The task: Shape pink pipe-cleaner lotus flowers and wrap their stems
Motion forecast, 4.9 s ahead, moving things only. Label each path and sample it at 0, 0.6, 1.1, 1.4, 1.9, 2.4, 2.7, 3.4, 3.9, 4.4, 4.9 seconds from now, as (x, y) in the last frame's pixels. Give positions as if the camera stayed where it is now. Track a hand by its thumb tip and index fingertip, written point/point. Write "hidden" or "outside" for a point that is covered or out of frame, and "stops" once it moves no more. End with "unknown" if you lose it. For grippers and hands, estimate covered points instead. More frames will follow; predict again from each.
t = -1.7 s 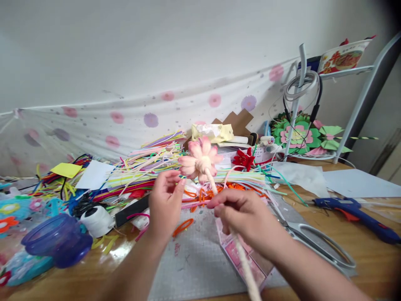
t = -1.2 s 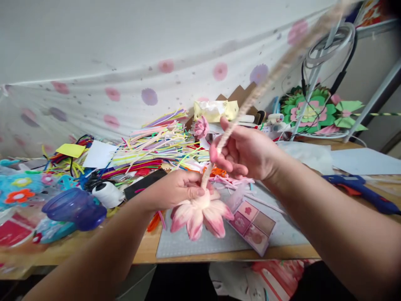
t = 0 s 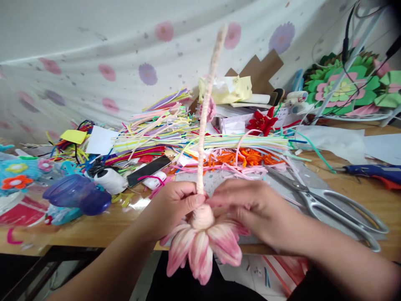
cream and pink lotus with wrapped stem: (202, 227) (223, 237) (226, 237) (230, 237) (236, 244) (233, 236) (233, 231) (226, 228) (223, 220) (209, 196) (204, 181)
left hand: (206, 197)/(206, 207) (221, 220)/(225, 218) (226, 222)/(225, 221) (230, 224)/(230, 219) (235, 232)/(235, 226) (230, 220)/(227, 204) (225, 215)/(225, 212) (231, 213)/(230, 213) (196, 177)/(214, 170) (207, 185)/(224, 181) (185, 161)/(198, 154)
right hand: (218, 205)/(206, 212) (205, 178)/(228, 199) (208, 176)/(233, 194) (207, 177)/(238, 193) (207, 180)/(244, 197) (210, 180)/(230, 193) (211, 174)/(240, 191) (208, 173)/(236, 189) (193, 160)/(211, 171) (175, 137)/(204, 151) (180, 132)/(198, 147)

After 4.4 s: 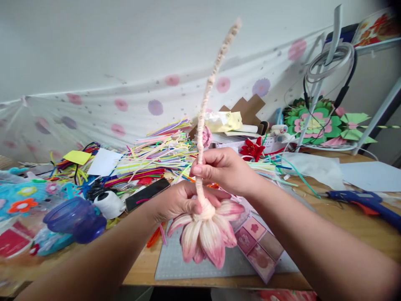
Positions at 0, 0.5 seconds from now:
cream and pink lotus with wrapped stem: (206, 219) (202, 207)
left hand: (204, 210)/(218, 206) (187, 189)/(198, 181)

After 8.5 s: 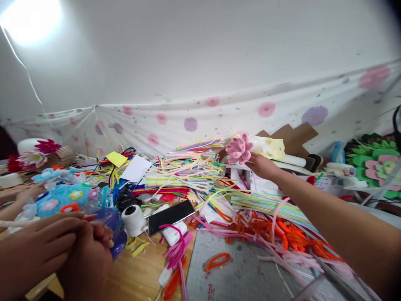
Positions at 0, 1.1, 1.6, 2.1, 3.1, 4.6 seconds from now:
pink flower on wooden stick: (239, 149) (243, 241) (267, 249) (295, 259) (242, 171) (224, 190)
pink pipe cleaner: hidden hidden hidden hidden (304, 218) (292, 190)
right hand: (242, 163)/(240, 160) (294, 283)/(270, 276) (365, 257)/(347, 207) (320, 252)/(300, 214) (261, 275)/(262, 280) (299, 188)/(297, 193)

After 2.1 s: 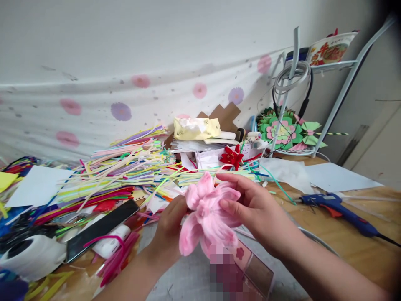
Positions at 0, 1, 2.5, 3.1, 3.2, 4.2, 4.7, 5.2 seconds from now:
pink flower on wooden stick: (208, 216) (162, 152) (151, 177) (158, 179) (156, 181) (173, 185) (176, 185) (167, 188)
pink pipe cleaner: hidden (211, 180) (219, 160) (319, 150) (306, 157) (337, 175) hidden hidden
pink makeup palette with clear lid: (246, 269) (246, 269) (246, 269) (246, 269) (246, 269) (267, 185) (287, 174) (287, 174)
left hand: (200, 216)/(200, 212) (182, 200)/(187, 205) (159, 198)/(158, 205) (164, 197)/(158, 206) (165, 197)/(158, 206) (176, 202)/(170, 212) (178, 203)/(172, 214) (172, 197)/(169, 209)
right hand: (220, 202)/(213, 177) (191, 242)/(191, 246) (222, 157)/(222, 161) (308, 136)/(312, 134) (294, 143)/(295, 141) (286, 157)/(294, 163) (309, 149)/(310, 145) unknown

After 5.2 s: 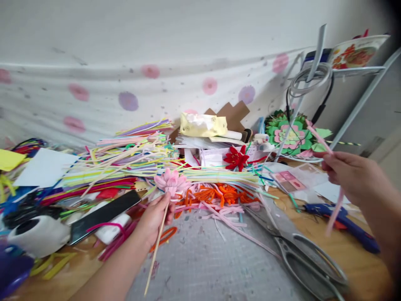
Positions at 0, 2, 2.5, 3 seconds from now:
pink flower on wooden stick: (172, 183) hidden (178, 181) (193, 187)
pink pipe cleaner: hidden (250, 250) (259, 253) (259, 254)

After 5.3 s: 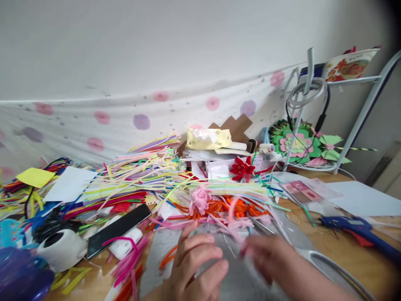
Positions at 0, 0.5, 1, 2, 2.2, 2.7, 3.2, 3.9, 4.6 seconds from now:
pink pipe cleaner: (237, 234) (240, 251) (205, 296) (234, 259) (225, 249) (222, 246) (238, 243) (288, 279) (271, 267)
left hand: (215, 268)/(224, 270) (228, 261)/(228, 259) unknown
right hand: (257, 233)/(267, 254) (263, 250)/(272, 265) (244, 297)/outside (251, 264)/(263, 283) (257, 244)/(265, 260) (256, 232)/(259, 243) (273, 208)/(272, 213) (266, 211)/(268, 222) (254, 224)/(257, 233)

